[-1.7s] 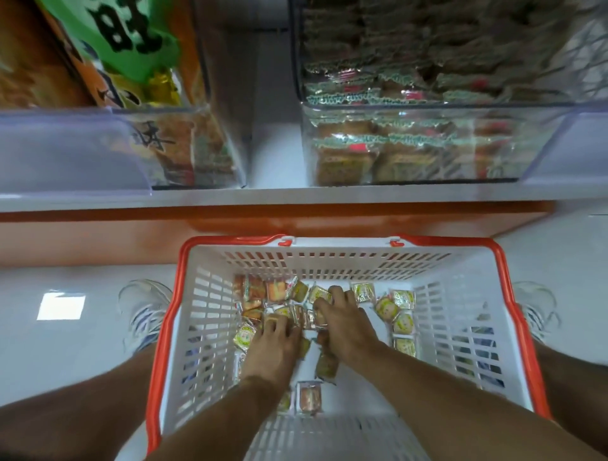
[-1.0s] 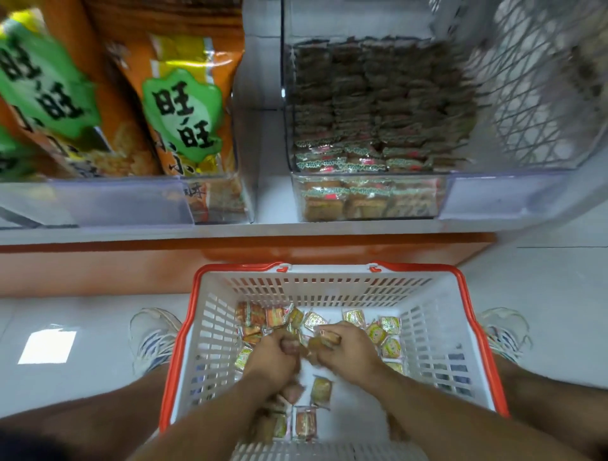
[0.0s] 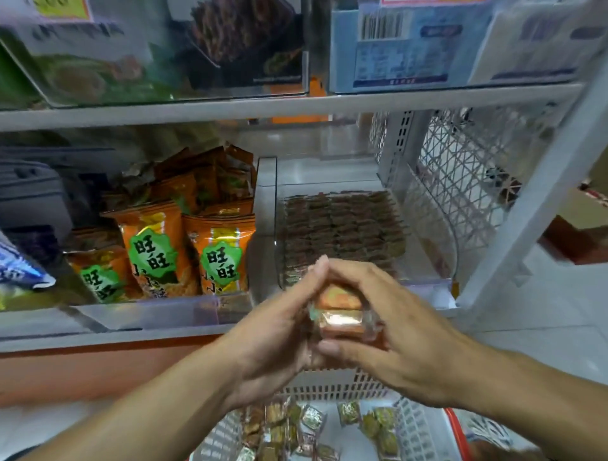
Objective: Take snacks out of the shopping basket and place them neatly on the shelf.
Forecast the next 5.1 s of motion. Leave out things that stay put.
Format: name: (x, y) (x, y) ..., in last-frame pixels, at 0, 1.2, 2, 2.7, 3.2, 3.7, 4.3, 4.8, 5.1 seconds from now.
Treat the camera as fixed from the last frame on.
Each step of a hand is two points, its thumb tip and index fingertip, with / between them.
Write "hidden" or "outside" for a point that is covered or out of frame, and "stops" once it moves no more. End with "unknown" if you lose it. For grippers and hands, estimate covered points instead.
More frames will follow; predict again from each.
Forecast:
stack of small wrapped biscuits: (340, 309) (339, 281) (342, 271) (341, 276) (340, 278) (347, 296) (339, 271) (336, 264) (335, 264)
stack of small wrapped biscuits: (323, 350) (309, 311) (315, 327) (306, 321) (305, 320) (300, 328) (307, 306) (309, 305) (317, 312)
left hand: (332, 258)/(372, 290) (303, 254)/(337, 264) (322, 272)/(340, 283) (320, 283)/(331, 281) (339, 293)/(335, 281) (327, 276)/(333, 306) (305, 266)/(323, 263) (307, 262)/(321, 254) (318, 271)/(327, 266)
right hand: (320, 345)/(317, 265) (353, 302)/(337, 276) (359, 288)/(366, 256) (360, 276)/(339, 275) (359, 288)/(354, 279) (365, 319)/(365, 288) (363, 292)/(336, 272) (356, 275)/(329, 262) (354, 271)/(324, 263)

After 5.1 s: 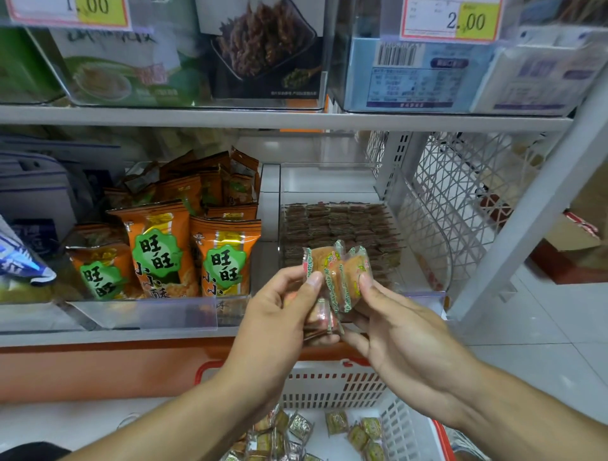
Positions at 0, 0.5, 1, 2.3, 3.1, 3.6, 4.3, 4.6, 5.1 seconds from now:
stack of small wrapped biscuits: (338, 272) (342, 275) (380, 245) hidden hidden hidden hidden hidden hidden
stack of small wrapped biscuits: (319, 317) (321, 319) (332, 318) (331, 279) (339, 275) (349, 274) (345, 272) (386, 272) hidden
left hand: (323, 278)/(330, 274) (331, 276)/(336, 269) (335, 274)/(349, 273) (324, 269)/(326, 239) (331, 277)/(337, 264) (343, 305)/(331, 263) (342, 293)/(331, 259) (353, 303)/(345, 259) (351, 343)/(346, 269)
right hand: (356, 279)/(327, 270) (353, 280)/(328, 270) (384, 251)/(373, 238) (329, 278)/(321, 258) (365, 319)/(338, 267) (360, 271)/(345, 257) (351, 286)/(335, 269) (378, 286)/(362, 251) (414, 266)/(411, 270)

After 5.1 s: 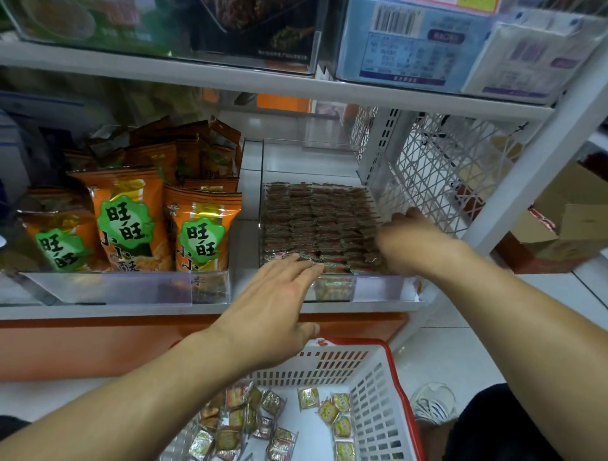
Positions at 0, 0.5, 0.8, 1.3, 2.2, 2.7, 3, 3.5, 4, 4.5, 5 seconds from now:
stack of small wrapped biscuits: hidden (276, 454) (276, 454) (280, 442) (294, 424) (337, 281) (333, 263) (375, 236) (348, 241) (377, 248) (322, 255)
pair of small wrapped biscuits: hidden hidden hidden hidden (266, 436) (300, 323) (295, 279) (274, 243) (279, 263) (267, 263) (265, 258)
left hand: (329, 321)/(327, 249) (317, 317)/(326, 256) (279, 378)/(282, 367) outside (272, 451)/(268, 431) (312, 321)/(320, 310) (301, 258)/(322, 261) (302, 262)/(298, 236) (311, 236)/(312, 244) (295, 257)/(295, 231) (315, 275)/(301, 235)
right hand: (393, 249)/(390, 252) (385, 243)/(383, 245) (312, 413)/(307, 409) (274, 455)/(288, 420) (297, 432)/(296, 421) (330, 299)/(325, 269) (338, 274)/(317, 248) (362, 247)/(385, 227) (341, 261)/(348, 240) (364, 272)/(367, 243) (343, 259)/(325, 245)

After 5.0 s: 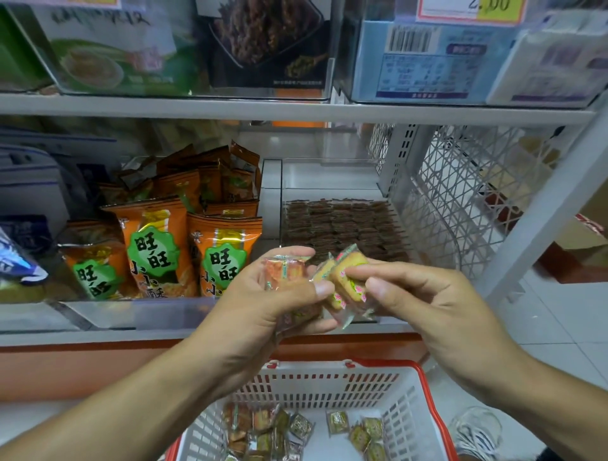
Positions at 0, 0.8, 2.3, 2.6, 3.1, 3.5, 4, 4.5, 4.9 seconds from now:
stack of small wrapped biscuits: (346, 281) (423, 252) hidden hidden hidden hidden hidden hidden hidden
pair of small wrapped biscuits: (287, 285) (315, 284) (308, 286) (310, 286) (312, 288) (326, 294) (338, 284) (338, 278) (341, 277)
left hand: (339, 303)/(323, 259) (352, 305)/(339, 270) (343, 309)/(332, 278) (343, 309)/(333, 278) (346, 308)/(332, 277) (313, 245)/(347, 270) (308, 260)/(335, 262) (337, 305)/(319, 252) (330, 274)/(316, 260)
right hand: (368, 285)/(348, 270) (423, 267)/(418, 243) (426, 275)/(416, 282) (429, 276)/(409, 287) (422, 274)/(411, 278) (328, 268)/(334, 252) (364, 295)/(353, 274) (361, 282)/(358, 267) (367, 287)/(351, 249)

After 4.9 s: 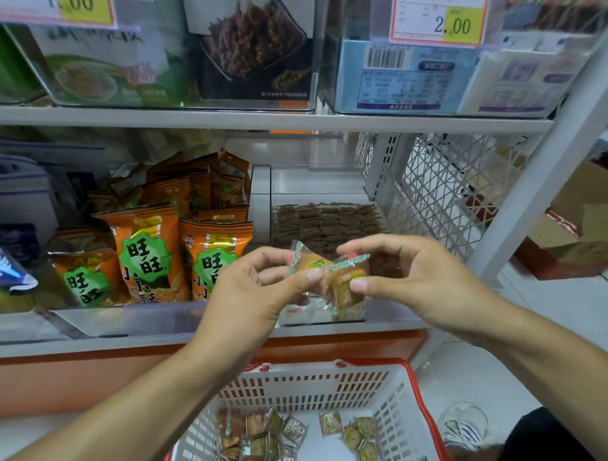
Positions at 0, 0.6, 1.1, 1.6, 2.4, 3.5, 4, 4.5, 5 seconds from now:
pair of small wrapped biscuits: (329, 277) (335, 276) (311, 215) (289, 200) stops
stack of small wrapped biscuits: hidden hidden hidden hidden hidden (286, 451) (280, 445) (292, 449) (301, 392)
handful of small wrapped biscuits: hidden hidden hidden hidden hidden outside outside (271, 451) (266, 404)
left hand: (319, 274)/(305, 262) (327, 288)/(322, 258) (331, 296)/(315, 234) (324, 308)/(315, 272) (300, 346)/(310, 321) outside/(262, 429) outside/(271, 454) outside/(274, 445) (274, 435)/(280, 395)
right hand: (353, 285)/(338, 250) (338, 298)/(331, 268) (301, 221)/(302, 208) (299, 199)/(303, 192) (307, 201)/(304, 197) outside/(296, 416) outside/(276, 437) outside/(280, 424) (294, 395)/(299, 370)

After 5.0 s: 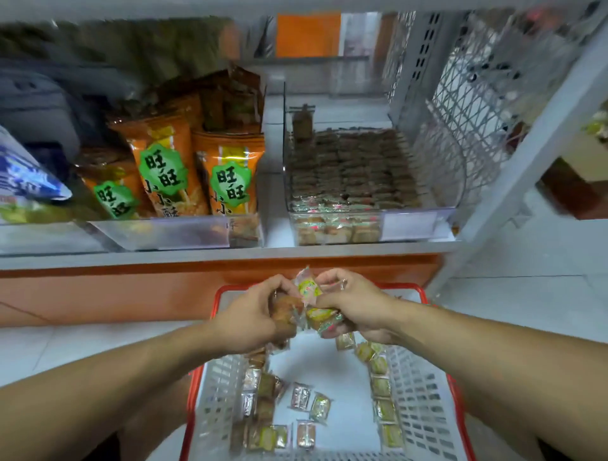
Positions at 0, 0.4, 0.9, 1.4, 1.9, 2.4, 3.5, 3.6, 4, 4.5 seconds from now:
stack of small wrapped biscuits: (315, 302) (350, 213) (372, 163) (353, 224) (346, 213) (342, 220) (361, 227) (350, 226) (341, 225) (339, 204)
handful of small wrapped biscuits: (283, 309) (322, 278) (306, 217) (291, 244) (280, 210) (288, 228) (285, 239) (286, 240) (290, 234) (288, 213)
left hand: (290, 333)/(296, 302) (346, 254)/(367, 257) (336, 226)/(327, 195) (338, 229)/(340, 228) (319, 184)/(311, 180) (333, 198)/(325, 199) (322, 239)/(305, 214) (323, 241)/(305, 214) (328, 234)/(309, 205) (318, 195)/(306, 187)
right hand: (308, 304)/(314, 285) (340, 218)/(352, 197) (380, 163)/(366, 162) (353, 224)/(344, 221) (348, 214)/(323, 223) (330, 224)/(332, 218) (368, 235)/(347, 191) (356, 230)/(351, 178) (353, 233)/(341, 207) (336, 221)/(319, 208)

